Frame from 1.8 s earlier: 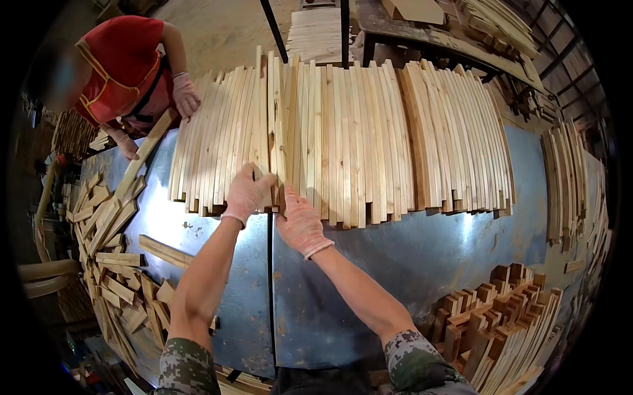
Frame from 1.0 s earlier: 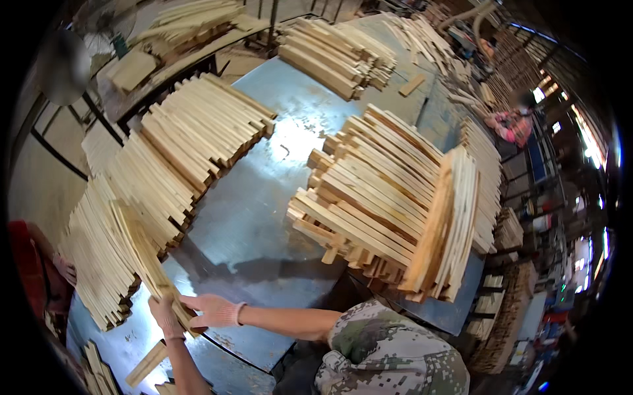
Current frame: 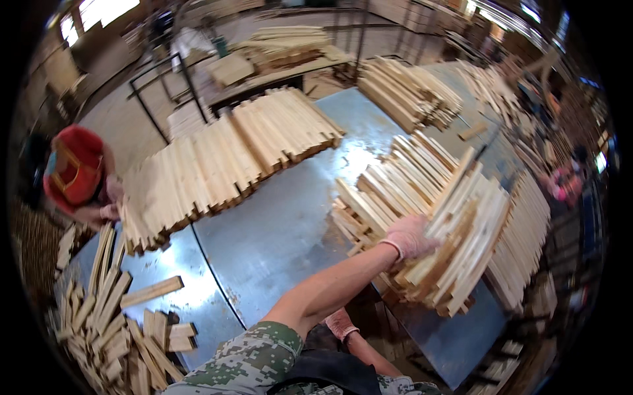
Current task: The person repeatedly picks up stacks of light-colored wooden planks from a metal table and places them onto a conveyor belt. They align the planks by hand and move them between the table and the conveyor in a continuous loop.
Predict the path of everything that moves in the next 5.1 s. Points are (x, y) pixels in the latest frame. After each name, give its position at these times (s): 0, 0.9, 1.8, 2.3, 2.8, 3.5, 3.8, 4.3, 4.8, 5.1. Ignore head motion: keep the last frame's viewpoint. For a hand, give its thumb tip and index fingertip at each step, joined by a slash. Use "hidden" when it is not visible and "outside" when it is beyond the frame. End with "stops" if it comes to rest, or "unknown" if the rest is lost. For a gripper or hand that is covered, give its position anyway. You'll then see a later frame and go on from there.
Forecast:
small bundle of wooden planks: (445, 212) (463, 198) (463, 198) (463, 198) (463, 198) (463, 198) (463, 198) (463, 198) hidden hidden
wide batch of pale wooden planks: (203, 173) (203, 173) (198, 182) (231, 245) (244, 277) (250, 279) (250, 279) (261, 308) (243, 343) (241, 394)
left hand: (436, 241)/(420, 223) (189, 235)/(173, 246) (183, 242)/(176, 250) (220, 326)/(220, 333) (204, 329)/(205, 331) (198, 304)/(188, 307) (201, 306)/(198, 298) (217, 339)/(217, 328) (216, 380)/(207, 366) outside
right hand: (315, 310)/(315, 303) (254, 191)/(263, 169) (246, 184)/(259, 165) (304, 250)/(321, 233) (327, 244)/(340, 234) (318, 232)/(318, 225) (318, 246)/(317, 242) (337, 280)/(333, 282) (334, 288)/(325, 284) (296, 297)/(288, 295)

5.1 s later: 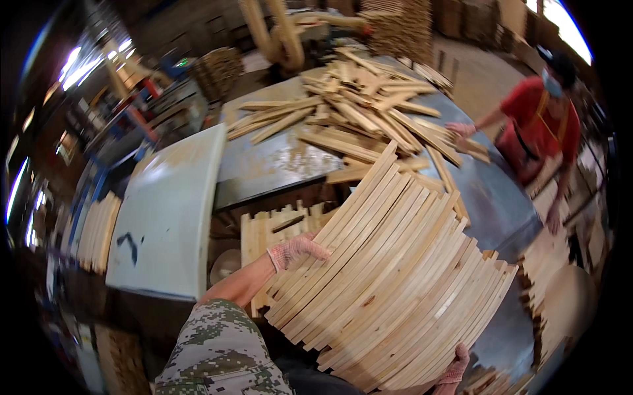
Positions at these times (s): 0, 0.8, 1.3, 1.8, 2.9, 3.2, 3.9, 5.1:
wide batch of pale wooden planks: (386, 276) (196, 276) (172, 256) (162, 233) (132, 229) (132, 228) (137, 233) (155, 236)
row of pale wooden planks: (97, 232) (97, 232) (97, 232) (97, 232) (115, 236) (123, 180) stops
left hand: (327, 256)/(339, 235) (144, 286)/(153, 277) (131, 251)/(137, 255) (125, 227)/(128, 231) (90, 252)/(83, 248) (81, 247)/(75, 244) (81, 252)/(81, 247) (127, 243)/(130, 234)
right hand: (460, 345)/(453, 334) (245, 269)/(251, 263) (197, 237)/(200, 239) (187, 209)/(192, 214) (125, 242)/(126, 228) (129, 241)/(130, 234) (129, 239)/(130, 229) (177, 254)/(187, 250)

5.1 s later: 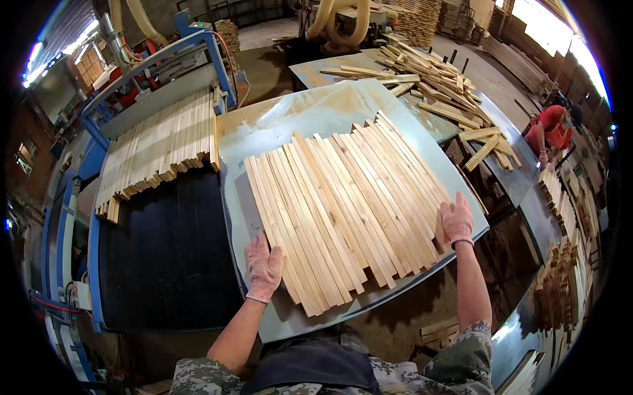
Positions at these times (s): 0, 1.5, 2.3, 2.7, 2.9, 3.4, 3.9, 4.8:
single wooden plank: hidden (319, 210) (306, 201) (314, 195) (325, 183) (366, 251) (377, 320) (506, 340)
left hand: (280, 249)/(262, 232) (333, 266)/(311, 231) (333, 248)/(303, 213) (335, 236)/(307, 199) (342, 217)/(316, 183) (368, 261)/(356, 229) (382, 306)/(384, 286) (461, 362)/(470, 344)
right hand: (446, 206)/(459, 195) (280, 145)/(278, 136) (299, 104)/(294, 94) (310, 178)/(307, 161) (337, 227)/(345, 192) (362, 336)/(363, 306) (356, 384)/(351, 371) (473, 363)/(475, 354)

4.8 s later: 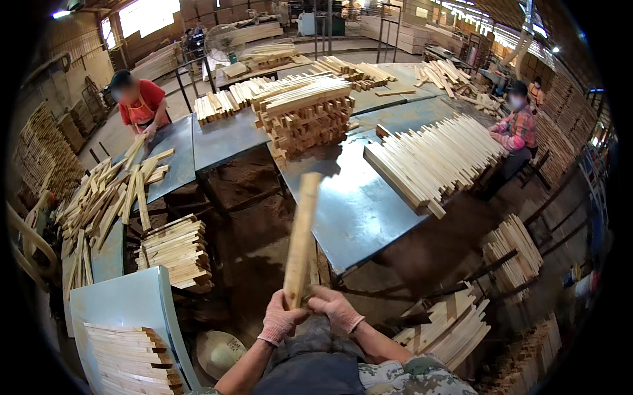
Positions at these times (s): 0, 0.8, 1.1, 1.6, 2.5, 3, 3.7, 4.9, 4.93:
wide batch of pale wooden planks: (129, 360) (129, 360) (129, 360) (129, 360) (129, 360) (129, 360) (149, 386) hidden hidden
single wooden plank: (301, 242) (312, 171) (322, 125) (314, 106) hidden hidden hidden hidden hidden
left hand: (307, 312)/(291, 295) (227, 247)/(227, 246) (221, 260)/(224, 260) (238, 271)/(242, 273) (254, 315)/(262, 319) (305, 393)/(307, 392) outside unknown
right hand: (309, 302)/(304, 291) (307, 174)/(307, 179) (319, 121)/(321, 129) (312, 120)/(315, 114) (221, 204)/(221, 203) (145, 293)/(145, 287) (114, 315)/(130, 316) unknown

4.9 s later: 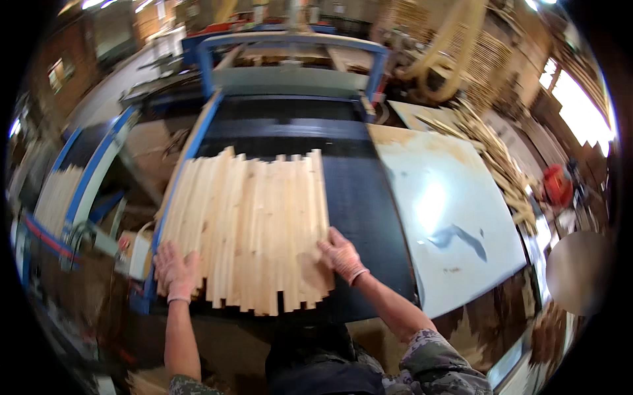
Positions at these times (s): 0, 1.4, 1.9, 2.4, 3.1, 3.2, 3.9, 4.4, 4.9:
batch of uneven wooden planks: (507, 391) (507, 391) (507, 391) (507, 391) (508, 386) (508, 385) (503, 387) (514, 362) (513, 304)
left hand: (195, 254)/(172, 243) (405, 343)/(401, 343) (488, 341)/(483, 343) (491, 365)/(486, 361) (502, 360)/(503, 353) (504, 358)/(505, 350) (505, 369)/(501, 368) (514, 349)/(509, 344) (503, 301)/(492, 290)
right hand: (320, 244)/(323, 242) outside outside unknown

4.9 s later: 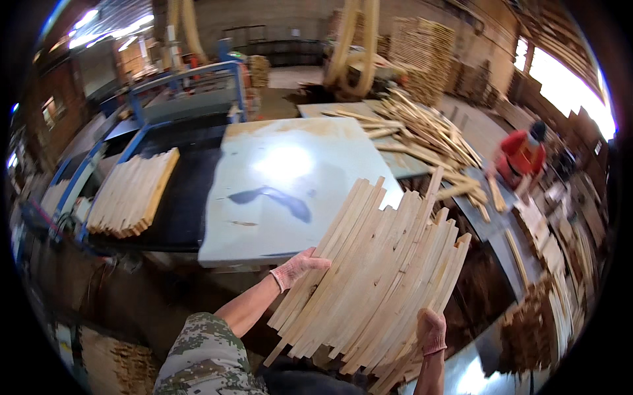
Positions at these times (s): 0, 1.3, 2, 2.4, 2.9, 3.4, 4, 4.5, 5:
batch of uneven wooden planks: (371, 276) (241, 194) (212, 192) (209, 193) (202, 198) (194, 194) (203, 195) stops
narrow bunch of wooden planks: hidden hidden (238, 184) (231, 178) (249, 176) (251, 174) (253, 177) (250, 183) (250, 183)
left hand: (327, 263)/(329, 252) (210, 187)/(192, 183) (182, 196)/(170, 185) (180, 198)/(170, 186) (177, 201)/(167, 188) (138, 203)/(128, 193) (87, 214)/(77, 205) (116, 230)/(123, 232) (174, 307)/(176, 313)
right hand: (430, 315)/(427, 302) (276, 181)/(277, 182) (233, 177)/(255, 173) (223, 177)/(237, 163) (238, 177)/(252, 161) (219, 185)/(228, 174) (251, 190)/(259, 178) (222, 205)/(227, 187) (182, 268)/(192, 263)

